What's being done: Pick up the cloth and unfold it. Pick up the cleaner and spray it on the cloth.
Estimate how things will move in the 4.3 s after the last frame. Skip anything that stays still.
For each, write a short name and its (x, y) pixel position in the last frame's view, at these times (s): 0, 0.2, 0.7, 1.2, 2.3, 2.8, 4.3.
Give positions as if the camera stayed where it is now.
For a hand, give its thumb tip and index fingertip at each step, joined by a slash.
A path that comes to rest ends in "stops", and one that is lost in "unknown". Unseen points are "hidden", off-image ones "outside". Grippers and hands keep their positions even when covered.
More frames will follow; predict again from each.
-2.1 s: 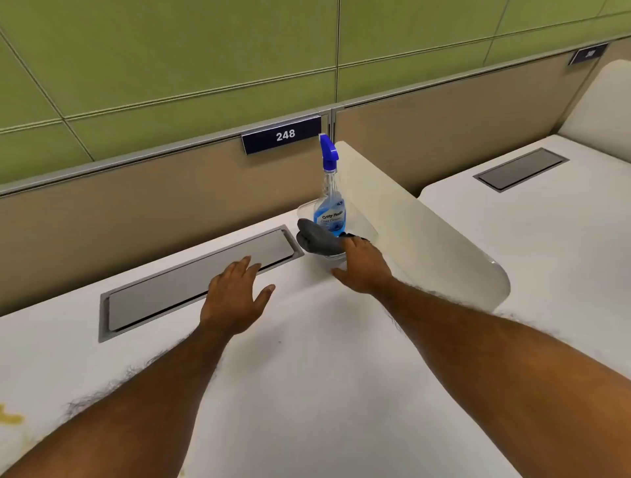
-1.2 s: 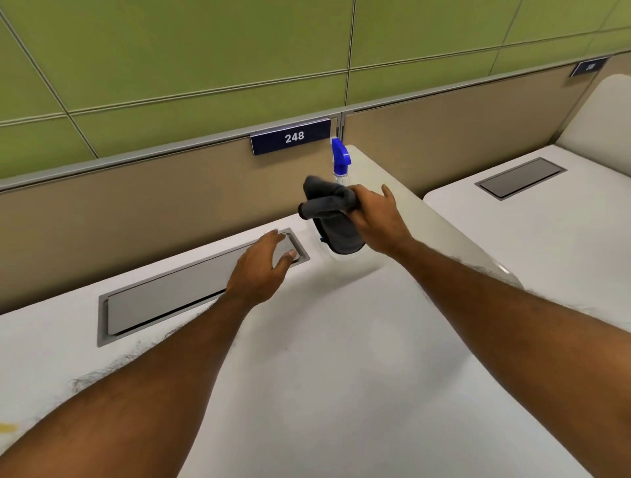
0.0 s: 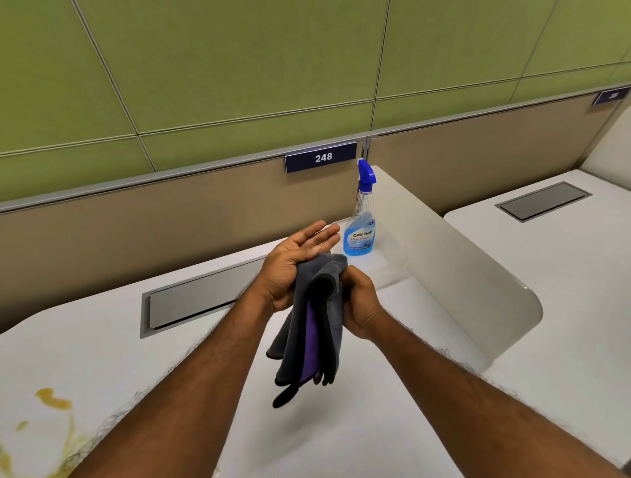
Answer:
dark grey cloth: (313, 320) (311, 301) (298, 282) (293, 263) (281, 252) (262, 257) (228, 291)
blue cleaner spray bottle: (361, 222) (361, 222) (361, 222) (361, 222) (374, 185) (399, 291) outside
left hand: (317, 250)/(324, 226) (306, 244)/(313, 219) (284, 224)/(294, 200) (281, 216)/(286, 195) (265, 205)/(270, 182) (235, 197)/(245, 165) (190, 223)/(204, 173)
right hand: (336, 265)/(315, 269) (345, 264)/(324, 274) (341, 255)/(336, 254) (352, 237)/(355, 242) (358, 183)/(369, 171) (356, 242)/(358, 203) (300, 390)/(296, 368)

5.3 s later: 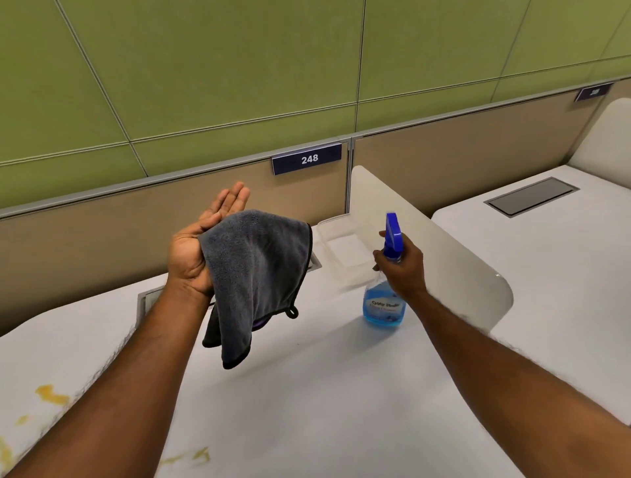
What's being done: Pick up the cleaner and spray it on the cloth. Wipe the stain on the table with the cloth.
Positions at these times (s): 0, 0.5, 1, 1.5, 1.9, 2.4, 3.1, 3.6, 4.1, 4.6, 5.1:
dark grey cloth: (254, 274) (259, 271) (254, 289) (160, 352) (60, 421) outside outside outside outside outside outside
left hand: (228, 220)/(235, 187) (237, 220)/(242, 193) (224, 237)/(236, 201) (84, 294)/(110, 253) outside outside outside outside outside outside outside
right hand: (373, 254)/(384, 236) (365, 258)/(388, 239) (283, 283)/(298, 259) (196, 320)/(205, 295) (76, 383)/(97, 350) (59, 447)/(73, 429) outside outside outside outside/(107, 448) outside/(116, 465)

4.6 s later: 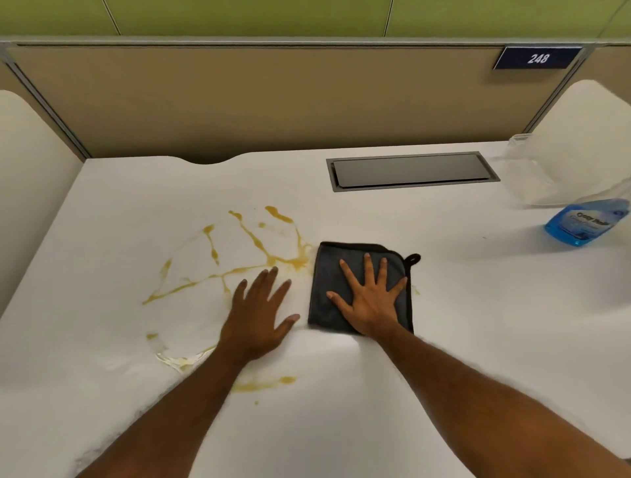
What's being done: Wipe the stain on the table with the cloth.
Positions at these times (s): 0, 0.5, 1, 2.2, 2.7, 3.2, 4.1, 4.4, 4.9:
dark grey cloth: (360, 288) (369, 298) (360, 319) (405, 323) (393, 303) (379, 281) (401, 280) (367, 258) (323, 227)
left hand: (296, 314)/(284, 286) (222, 329)/(213, 301) (223, 334)/(211, 309) (312, 315)/(300, 284) (329, 298)/(317, 269) (327, 297)/(317, 269) (323, 306)/(313, 271) stops
right hand: (331, 291)/(345, 260) (339, 307)/(349, 274) (330, 338)/(338, 298) (374, 337)/(384, 299) (363, 321)/(369, 283) (348, 297)/(355, 262) (371, 289)/(381, 258) (337, 271)/(346, 240) (295, 239)/(305, 213)

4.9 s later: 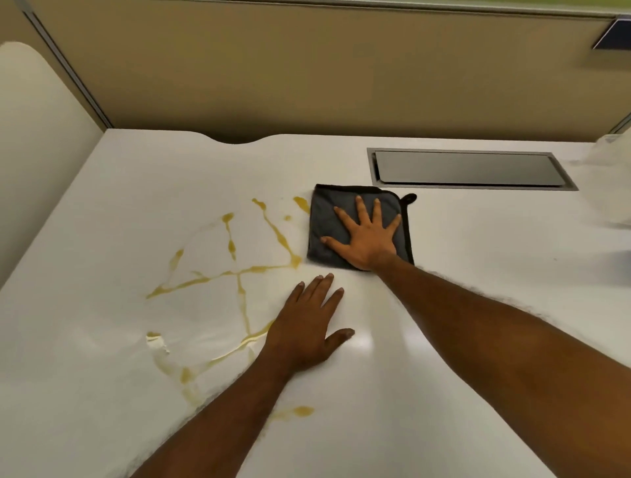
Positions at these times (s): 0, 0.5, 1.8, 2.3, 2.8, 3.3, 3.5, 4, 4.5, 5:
dark grey cloth: (358, 228) (330, 222) (298, 238) (279, 246) (246, 265) (218, 297) (190, 295) (187, 355) (234, 402) (284, 425)
left hand: (349, 326)/(340, 284) (193, 260)/(182, 237) (137, 255)/(131, 234) (122, 290)/(120, 266) (116, 301)/(119, 275) (102, 326)/(106, 298) (97, 321)/(98, 295) (95, 356)/(95, 324) (126, 380)/(123, 340) (170, 385)/(155, 337)
right hand: (325, 239)/(338, 209) (296, 235)/(308, 203) (267, 252)/(285, 219) (246, 261)/(264, 225) (222, 287)/(229, 248) (182, 324)/(187, 284) (143, 335)/(153, 284) (138, 406)/(142, 346) (188, 461)/(189, 389) outside/(237, 406)

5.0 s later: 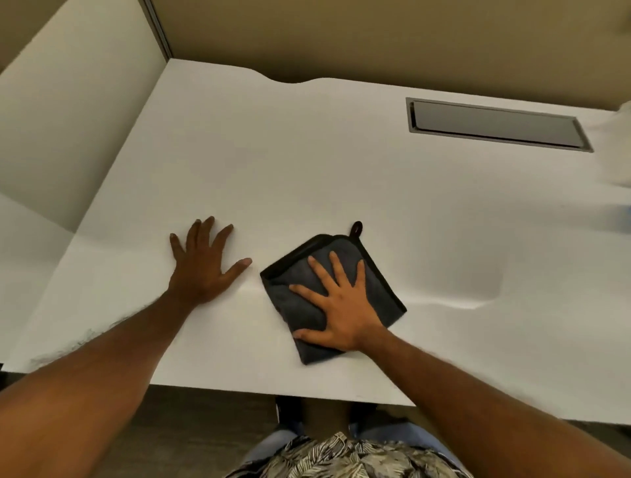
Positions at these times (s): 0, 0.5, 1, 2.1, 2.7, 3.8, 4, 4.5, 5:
dark grey cloth: (331, 296) (366, 297) (410, 281) (425, 189) (335, 154) (346, 171) (372, 181) (269, 208) (226, 265)
left hand: (246, 260)/(229, 229) (290, 266)/(278, 229) (320, 252)/(309, 217) (309, 213)/(299, 186) (255, 201)/(248, 177) (230, 198)/(219, 178) (218, 208)/(209, 186) (187, 222)/(178, 203) (186, 237)/(175, 214)
right hand: (297, 327)/(295, 281) (328, 324)/(329, 277) (373, 303)/(377, 260) (386, 188)/(403, 166) (294, 154)/(317, 134) (309, 172)/(327, 152) (334, 179)/(354, 160) (223, 217)/(246, 187) (176, 277)/(203, 240)

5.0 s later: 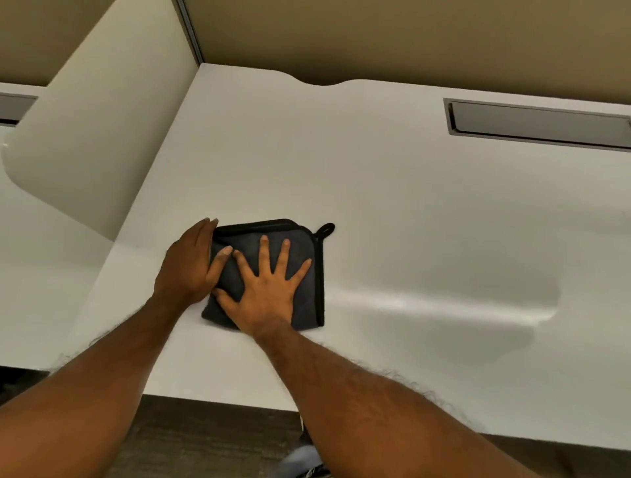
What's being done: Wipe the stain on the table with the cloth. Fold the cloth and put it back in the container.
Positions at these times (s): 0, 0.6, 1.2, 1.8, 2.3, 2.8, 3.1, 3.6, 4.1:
dark grey cloth: (266, 275) (398, 280) (533, 310) (551, 266) (543, 233) (538, 235) (541, 236) (618, 179) outside
left hand: (227, 246)/(213, 222) (325, 279)/(316, 244) (443, 286)/(422, 254) (509, 258)/(488, 243) (519, 215)/(486, 227) (518, 210)/(483, 207) (515, 212)/(493, 196) (565, 152)/(569, 144) (609, 150)/(613, 130)
right hand: (217, 288)/(242, 249) (352, 282)/(372, 250) (486, 301)/(506, 270) (512, 259)/(519, 234) (514, 230)/(513, 208) (569, 227)/(593, 228) (571, 234)/(586, 244) outside outside

